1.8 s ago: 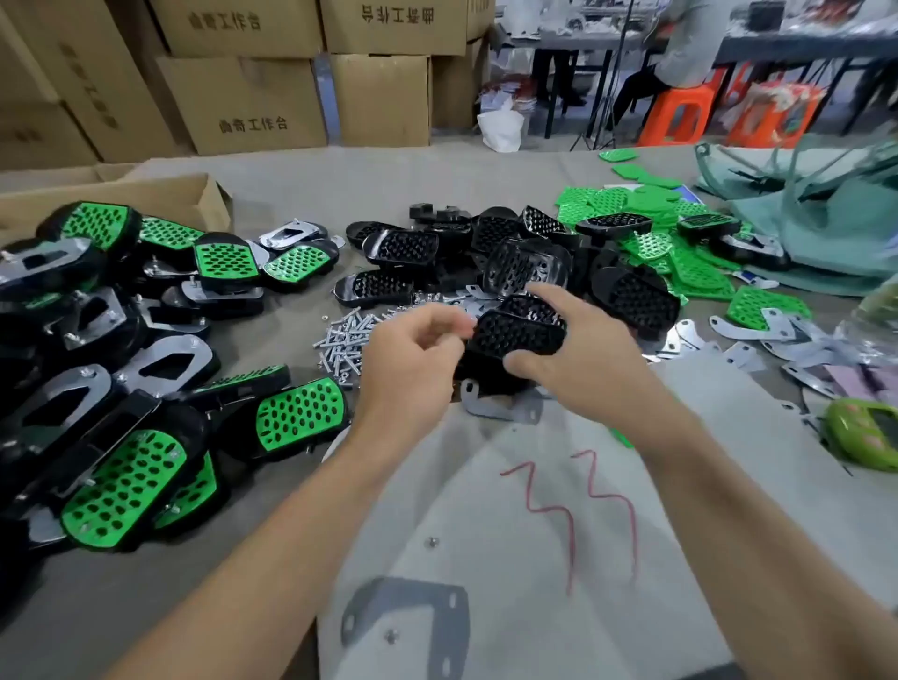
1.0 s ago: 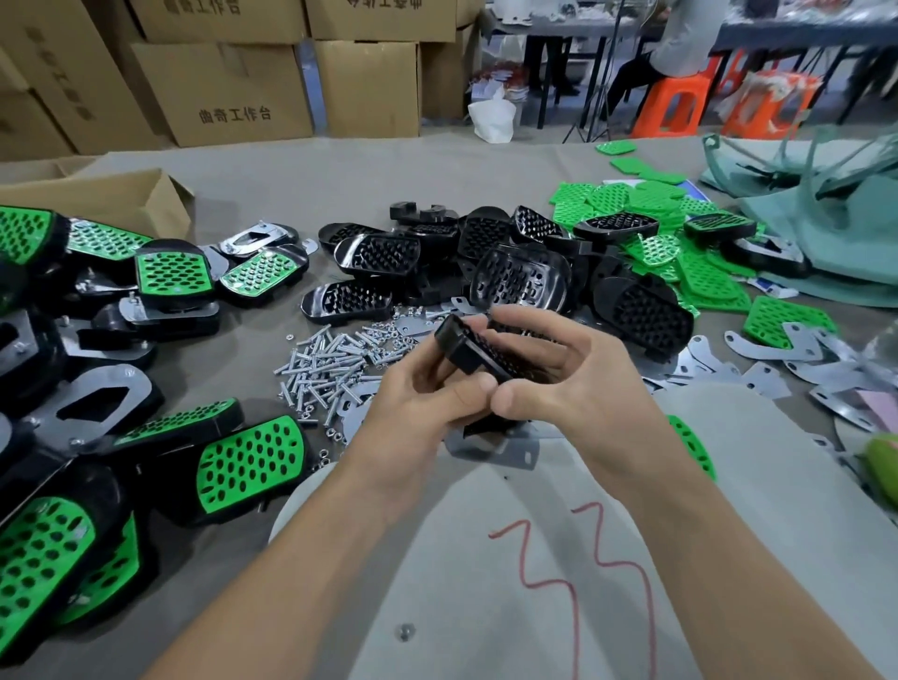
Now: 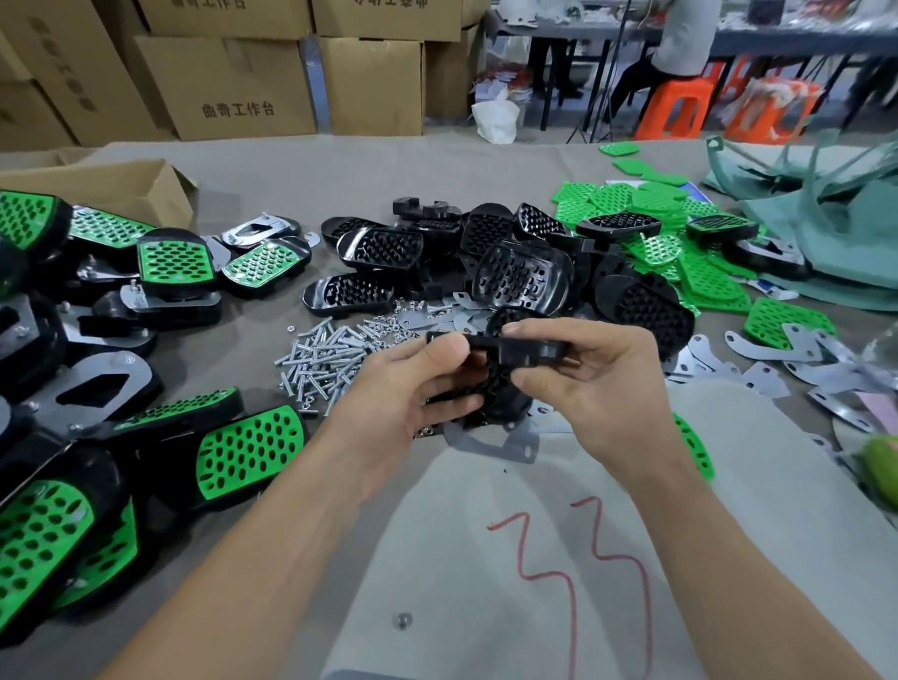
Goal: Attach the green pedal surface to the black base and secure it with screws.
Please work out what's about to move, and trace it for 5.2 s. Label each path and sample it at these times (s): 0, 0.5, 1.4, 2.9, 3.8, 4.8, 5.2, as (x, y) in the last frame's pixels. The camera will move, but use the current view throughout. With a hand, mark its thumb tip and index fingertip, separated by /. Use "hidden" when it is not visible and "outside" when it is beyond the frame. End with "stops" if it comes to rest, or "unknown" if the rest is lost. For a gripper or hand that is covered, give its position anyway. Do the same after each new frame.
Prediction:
black pedal base: (498, 349) (525, 364) (520, 337) (440, 375) (439, 372) (451, 377) (451, 357)
green perforated pedal plate: (690, 447) (690, 447) (690, 447) (493, 368) (480, 382) (455, 356) (444, 357)
black pedal base: (645, 311) (645, 311) (629, 321) stops
left hand: (471, 338)/(476, 345) (521, 367)/(508, 356) (509, 396)/(497, 304) (431, 434)/(431, 332) (405, 438)/(440, 343) (417, 434)/(445, 347) (412, 409)/(431, 320)
right hand: (512, 376)/(510, 331) (547, 395)/(533, 345) (699, 326)/(660, 298) (484, 342)/(482, 320) (466, 353)/(480, 348) (489, 368)/(451, 342) (507, 403)/(438, 343)

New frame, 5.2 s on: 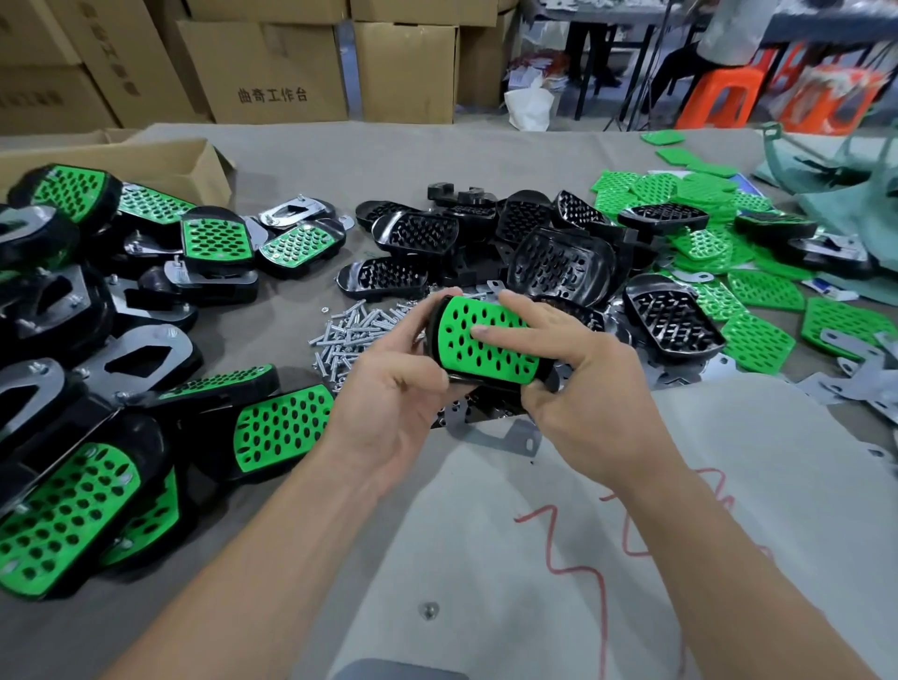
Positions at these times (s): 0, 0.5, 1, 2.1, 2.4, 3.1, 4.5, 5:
black pedal base: (488, 344) (491, 350) (497, 363) (503, 369) (498, 375) (493, 366) (502, 371) (489, 367)
green perforated pedal plate: (490, 341) (484, 348) (487, 362) (492, 369) (485, 376) (481, 381) (487, 380) (479, 382)
left hand: (448, 394)/(468, 305) (475, 364)/(471, 295) (459, 337)/(476, 313) (462, 357)/(483, 322) (464, 352)/(480, 336) (477, 352)/(477, 344) (472, 350)/(483, 345) (475, 351)/(482, 323)
right hand: (543, 394)/(477, 328) (512, 374)/(504, 284) (494, 361)/(496, 352) (496, 364)/(504, 353) (495, 371)/(498, 357) (493, 357)/(491, 357) (513, 363)/(495, 336) (501, 376)/(488, 336)

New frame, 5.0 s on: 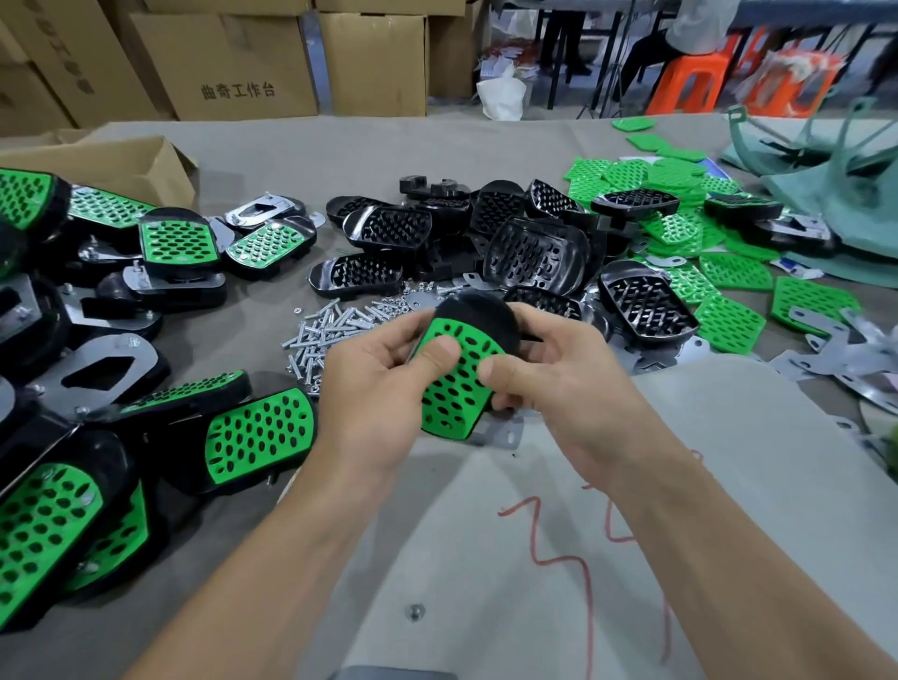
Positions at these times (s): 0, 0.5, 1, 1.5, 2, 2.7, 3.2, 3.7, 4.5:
black pedal base: (466, 362) (446, 359) (449, 386) (448, 371) (448, 373) (451, 395) (445, 401) (444, 392) (444, 386)
green perforated pedal plate: (456, 377) (445, 376) (458, 405) (464, 381) (460, 377) (462, 397) (455, 400) (454, 392) (448, 379)
left hand: (452, 346)/(457, 317) (441, 345)/(438, 316) (473, 381)/(466, 327) (457, 357)/(434, 324) (461, 360)/(449, 325) (473, 371)/(471, 363) (471, 370)/(456, 370) (461, 362)/(450, 347) (452, 328)/(459, 326)
right hand: (478, 370)/(463, 330) (474, 366)/(459, 330) (482, 393)/(445, 337) (484, 370)/(474, 357) (487, 375)/(473, 328) (483, 355)/(465, 345) (498, 390)/(453, 354) (493, 381)/(450, 333) (465, 389)/(448, 352)

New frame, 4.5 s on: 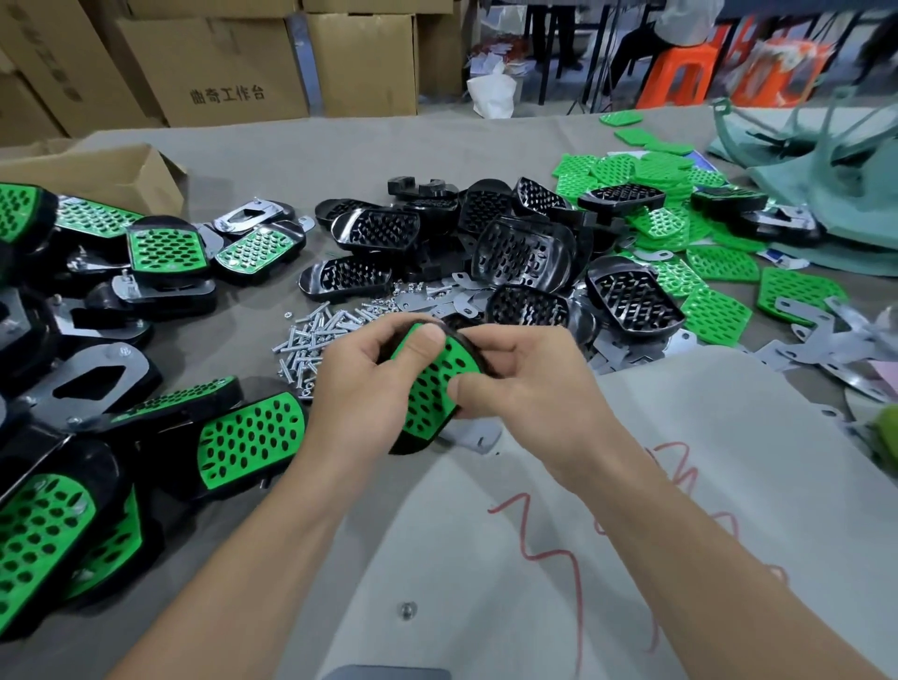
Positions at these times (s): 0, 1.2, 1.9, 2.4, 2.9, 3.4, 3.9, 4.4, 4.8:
black pedal base: (432, 386) (322, 283) (356, 280) (384, 306) (373, 303) (365, 339) (270, 280) (303, 289) (309, 291)
green perforated pedal plate: (436, 379) (322, 273) (362, 271) (391, 299) (381, 297) (377, 336) (279, 271) (311, 280) (319, 282)
left hand: (439, 328)/(446, 326) (310, 282)/(326, 291) (365, 324)/(330, 278) (388, 341)/(367, 285) (380, 340)/(357, 285) (351, 331)/(356, 302) (237, 293)/(234, 273) (268, 293)/(277, 284) (278, 295)/(287, 285)
right hand: (453, 388)/(436, 352) (409, 384)/(388, 347) (421, 300)/(420, 290) (423, 316)/(409, 313) (414, 331)/(412, 313) (417, 335)/(412, 320) (409, 328)/(372, 282) (407, 389)/(380, 382) (386, 357)/(380, 368)

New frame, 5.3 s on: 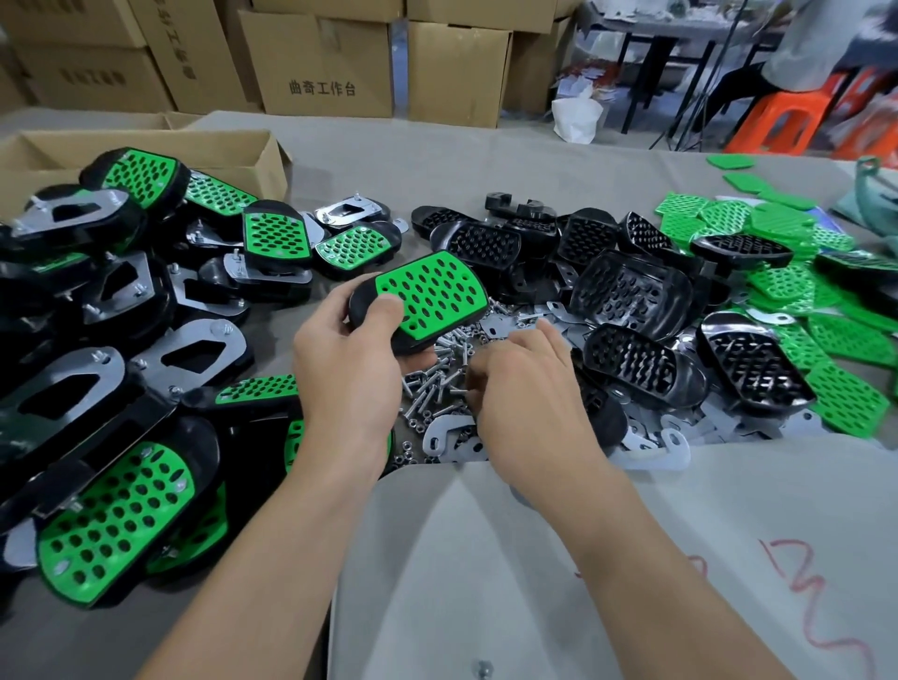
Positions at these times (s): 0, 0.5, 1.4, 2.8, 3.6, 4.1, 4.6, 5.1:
black pedal base: (420, 301) (480, 335) (484, 338) (443, 308) (448, 306) (457, 308) (447, 302) (483, 324)
green perforated pedal plate: (431, 294) (495, 334) (510, 321) (454, 302) (453, 298) (468, 304) (458, 299) (497, 321)
silver screw: hidden (500, 329) (500, 347) hidden (406, 316) (419, 301) (412, 297) (459, 307)
silver screw: hidden hidden hidden hidden hidden hidden (494, 347) (473, 361)
left hand: (386, 301)/(396, 284) (465, 347)/(463, 293) (480, 350)/(470, 288) (409, 300)/(419, 290) (437, 352)/(427, 296) (454, 363)/(450, 309) (443, 357)/(434, 304) (462, 377)/(455, 307)
right hand: (493, 404)/(484, 401) (515, 338)/(511, 313) (508, 358)/(507, 364) (548, 339)/(530, 330) (454, 430)/(450, 385) (463, 430)/(450, 396) (506, 357)/(505, 349) (483, 368)/(483, 367)

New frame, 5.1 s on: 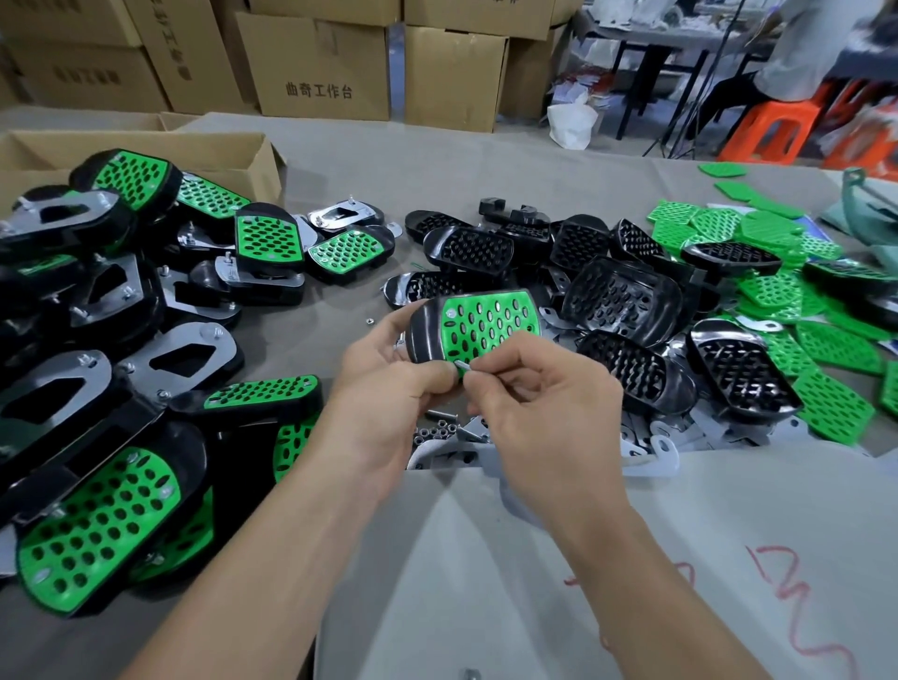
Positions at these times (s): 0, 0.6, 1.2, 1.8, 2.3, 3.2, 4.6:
black pedal base: (474, 329) (495, 346) (519, 346) (492, 346) (489, 331) (476, 393) (464, 401)
green perforated pedal plate: (488, 327) (509, 346) (533, 349) (504, 346) (504, 330) (479, 387) (466, 387)
silver screw: (450, 313) (478, 332) (488, 329) (458, 332) (456, 311) (484, 439) (489, 433)
silver screw: (463, 367) (469, 383) (484, 372) hidden hidden (453, 430) (439, 430)
left hand: (452, 382)/(446, 313) (451, 394)/(481, 309) (464, 398)/(497, 301) (469, 386)/(480, 329) (478, 375)/(449, 282) (466, 340)/(472, 316) (452, 339)/(467, 323)
right hand: (472, 374)/(473, 373) (452, 400)/(477, 384) (468, 397)/(516, 329) (498, 375)/(503, 332) (536, 336)/(512, 318) (486, 357)/(476, 369) (505, 338)/(496, 332)

